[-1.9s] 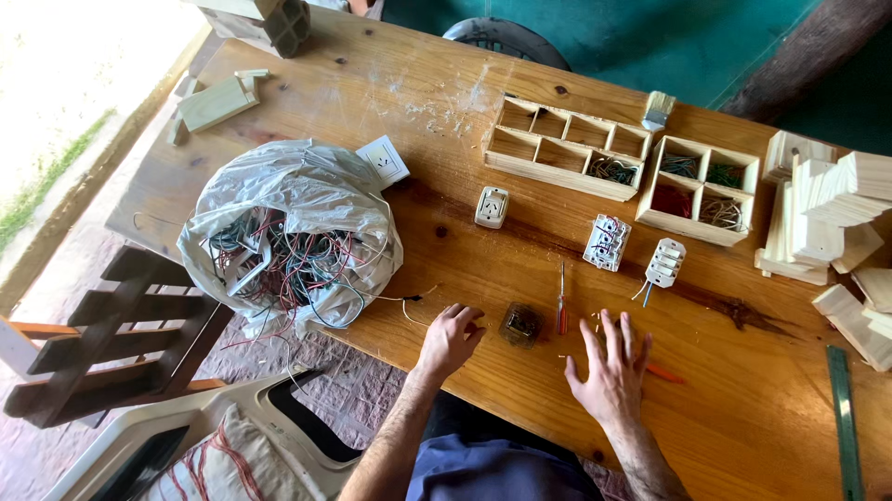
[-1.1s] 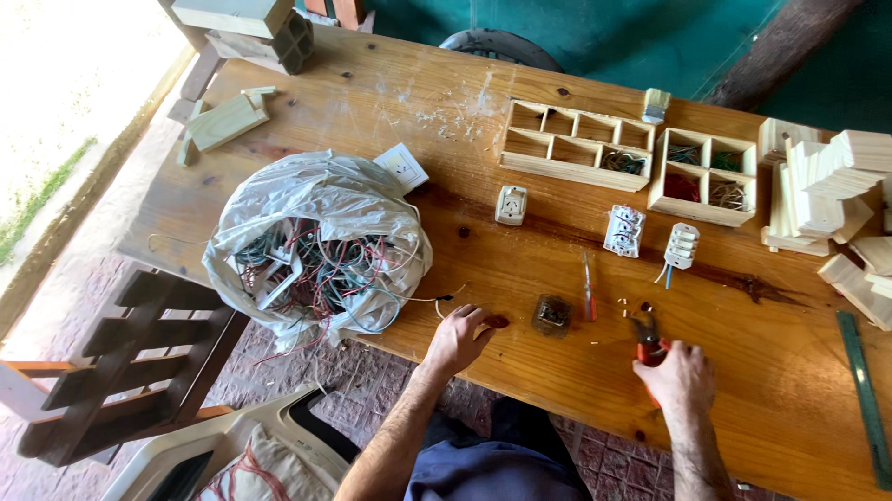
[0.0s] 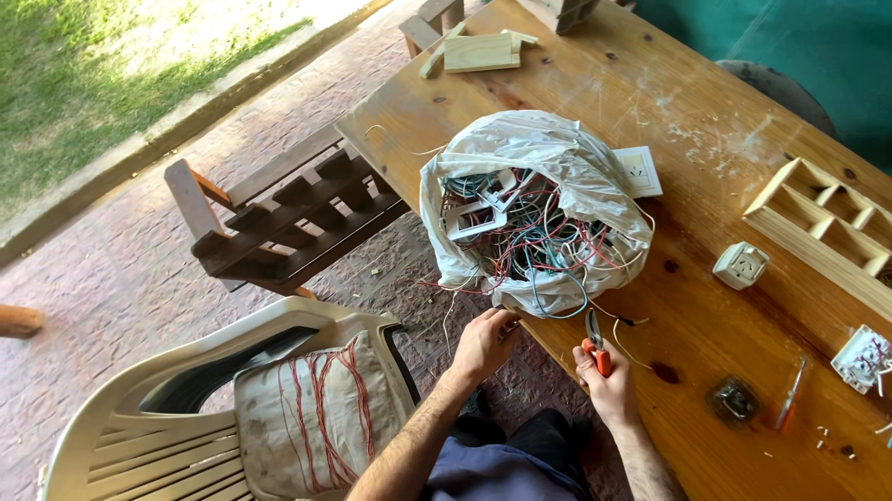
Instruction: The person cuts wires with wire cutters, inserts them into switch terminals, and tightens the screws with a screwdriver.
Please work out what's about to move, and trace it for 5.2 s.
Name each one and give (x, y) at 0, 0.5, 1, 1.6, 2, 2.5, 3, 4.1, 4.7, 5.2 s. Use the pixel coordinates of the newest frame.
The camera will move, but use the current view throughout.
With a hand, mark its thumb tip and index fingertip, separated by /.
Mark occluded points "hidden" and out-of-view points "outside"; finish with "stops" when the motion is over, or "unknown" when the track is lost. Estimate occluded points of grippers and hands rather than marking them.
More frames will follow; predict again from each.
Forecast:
red-handled wire cutters: (596, 348) (582, 326) (624, 291) (630, 268) (625, 289) (590, 306) (613, 277) (594, 275) (574, 294) (567, 288)
left hand: (515, 330)/(520, 319) (519, 328)/(546, 296) (531, 305)/(545, 277) (533, 286)/(543, 249) (532, 270)/(549, 239) (549, 267)/(555, 246) (534, 251)/(541, 242) (525, 246)/(535, 229) (526, 265)/(519, 268) (530, 284)/(538, 294)
right hand: (576, 350)/(582, 360) (561, 329)/(564, 326) (595, 295)/(601, 298) (600, 268)/(609, 276) (599, 293)/(600, 296) (567, 317)/(571, 314) (591, 282)/(595, 273) (566, 283)/(587, 258) (551, 305)/(555, 300) (543, 301)/(542, 272)

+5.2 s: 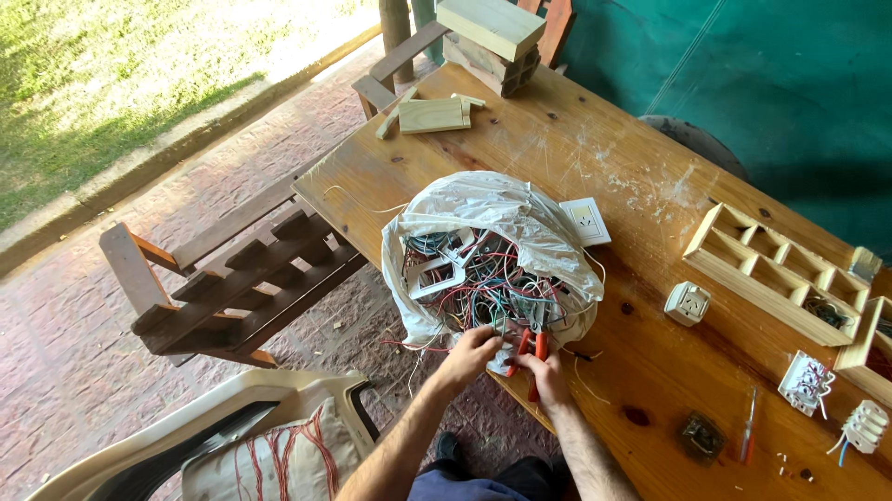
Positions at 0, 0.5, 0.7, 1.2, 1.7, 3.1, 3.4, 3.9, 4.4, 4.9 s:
red-handled wire cutters: (535, 341) (538, 335) (537, 335) (544, 371) (577, 351) (622, 336) (606, 327) (594, 328) (610, 302) (607, 343)
short green wire: (500, 330) (518, 353) (517, 350) (539, 319) (546, 336) (585, 331) (578, 324) (563, 336) (541, 321) (512, 323)
left hand: (499, 338)/(507, 347) (519, 389)/(511, 398) (514, 388)/(507, 395) (533, 325)/(541, 339) (535, 332)/(530, 351) (563, 335)/(567, 336) (559, 328)/(562, 329) (551, 340)/(558, 333) (510, 333)/(501, 326) (517, 334)/(508, 343)
right hand: (513, 355)/(509, 325) (521, 355)/(519, 341) (518, 347)/(520, 333) (528, 390)/(526, 380) (547, 344)/(562, 333) (596, 334)/(596, 325) (583, 330)/(580, 319) (574, 336)/(571, 320) (580, 303)/(588, 291) (587, 330)/(600, 321)

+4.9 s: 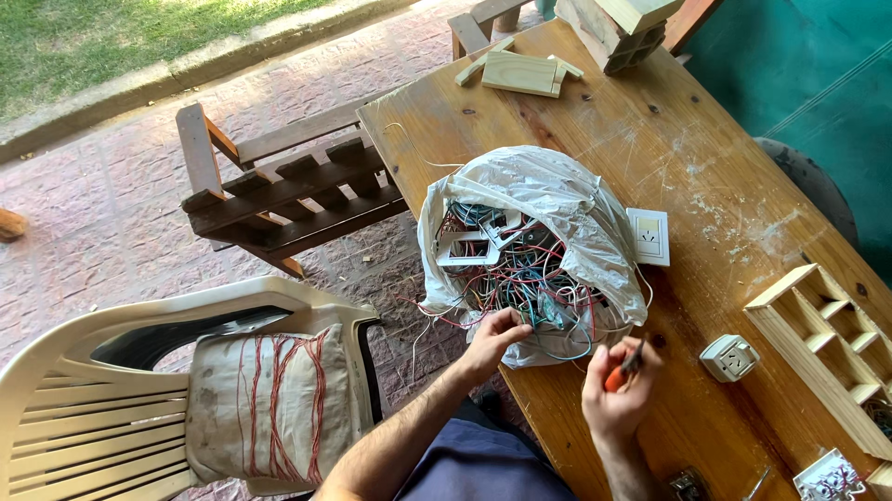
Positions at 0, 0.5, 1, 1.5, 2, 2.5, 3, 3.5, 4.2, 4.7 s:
red-handled wire cutters: (623, 370) (558, 360) (558, 338) (535, 325) (538, 318) (531, 320) (529, 326) (540, 328) (534, 321) (542, 323)
short green wire: (531, 315) (524, 307) (521, 295) (516, 298) (521, 299) (504, 305) (503, 305) (517, 310) stops
left hand: (531, 327)/(519, 333) (530, 324)/(538, 305) (525, 310)/(523, 284) (517, 310)/(520, 302) (524, 310)/(514, 316) (498, 315)/(509, 300) (493, 303)/(499, 298) (515, 314)/(514, 303) (517, 322)/(518, 310) (519, 322)/(522, 314)
right hand: (606, 349)/(624, 345) (539, 355)/(543, 341) (535, 335)/(541, 321) (523, 331)/(526, 309) (524, 315)/(531, 301) (527, 322)/(526, 303) (518, 330)/(521, 301) (523, 325)/(531, 309) (515, 323)/(526, 304) (528, 317)/(532, 309)

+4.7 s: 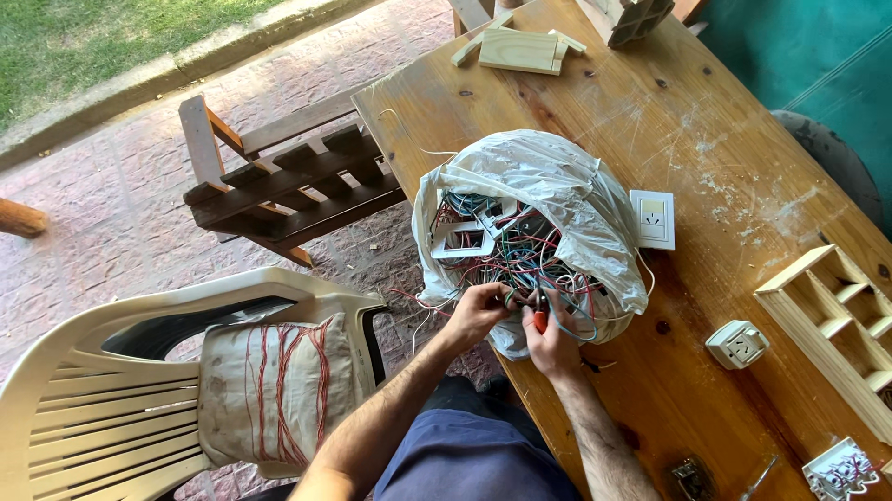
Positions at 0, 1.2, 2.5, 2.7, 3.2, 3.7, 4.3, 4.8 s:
red-handled wire cutters: (539, 313) (547, 325) (543, 375) (571, 403) (663, 424) (704, 405) (696, 405) (694, 415)
short green wire: (513, 296) (511, 321) (510, 370) (544, 373) (628, 381) (662, 374) (655, 387) (644, 387)
left hand: (516, 312)/(519, 303) (498, 334)/(500, 325) (492, 372)/(507, 367) (544, 396)/(556, 382) (616, 372)/(620, 368) (649, 367)/(654, 363) (640, 391)/(644, 385) (626, 378)/(630, 373)
right hand: (525, 307)/(529, 298) (524, 330)/(533, 312) (515, 362)/(516, 370) (545, 398)/(544, 395) (642, 409)/(645, 393) (672, 389)/(691, 388) (660, 389)/(681, 388) (662, 396)/(681, 392)

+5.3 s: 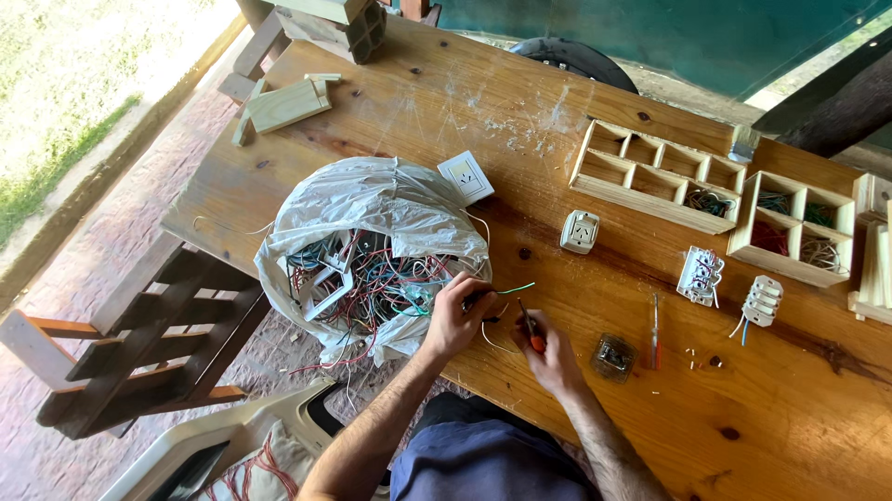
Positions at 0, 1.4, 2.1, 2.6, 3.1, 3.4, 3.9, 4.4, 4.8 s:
red-handled wire cutters: (532, 333) (515, 313) (511, 310) (511, 308) (511, 307) (510, 307) (504, 304) (500, 302) (495, 299)
short green wire: (513, 289) (509, 274) (507, 274) (508, 272) (501, 269) (503, 276) (501, 277) (494, 278) (485, 274)
right hand: (512, 334)/(515, 322) (499, 322)/(504, 316) (500, 318)/(503, 310) (499, 321)/(505, 310) (500, 322)/(503, 306) (504, 324)/(502, 293) (498, 317)/(499, 288) (494, 314)/(497, 288) (489, 312)/(494, 284)

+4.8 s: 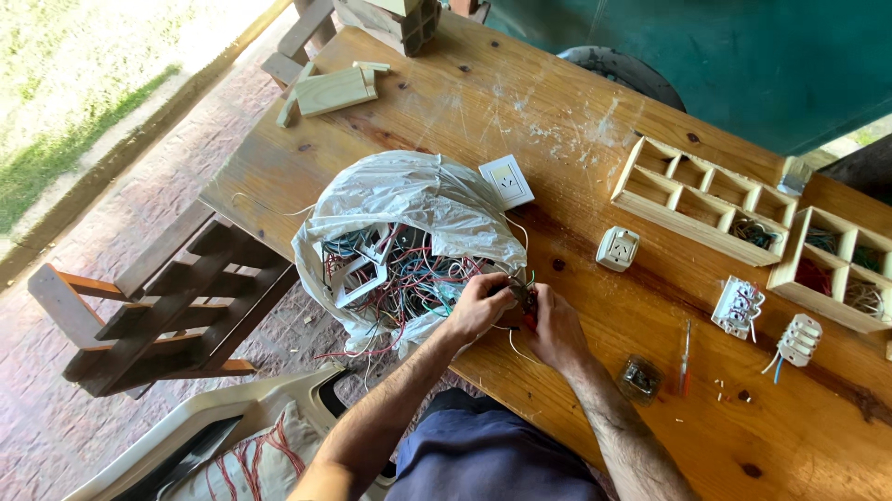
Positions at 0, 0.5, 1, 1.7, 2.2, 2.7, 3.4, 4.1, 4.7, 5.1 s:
red-handled wire cutters: (528, 306) (529, 302) (574, 293) (558, 301) (584, 326) (695, 401) (800, 437) (786, 424) (797, 438) (788, 430)
short green wire: (524, 281) (518, 282) hidden hidden (564, 313) (662, 388) (782, 394) (789, 395) (784, 406) (785, 403)
left hand: (518, 294)/(521, 299) (519, 294)/(523, 298) (509, 283)/(519, 276) (511, 285)/(521, 276) (531, 310)/(538, 301) (667, 373)/(668, 369) (789, 399)/(776, 375) (797, 408)/(794, 393) (790, 418)/(789, 409) (785, 409)/(789, 401)
right hand: (520, 318)/(529, 291) (526, 320)/(528, 286) (563, 302)/(569, 287) (556, 307)/(564, 297) (566, 322)/(564, 326) (661, 382)/(651, 389) (775, 438)/(790, 431) (760, 426)/(777, 413) (773, 442)/(784, 431) (771, 437)/(776, 434)

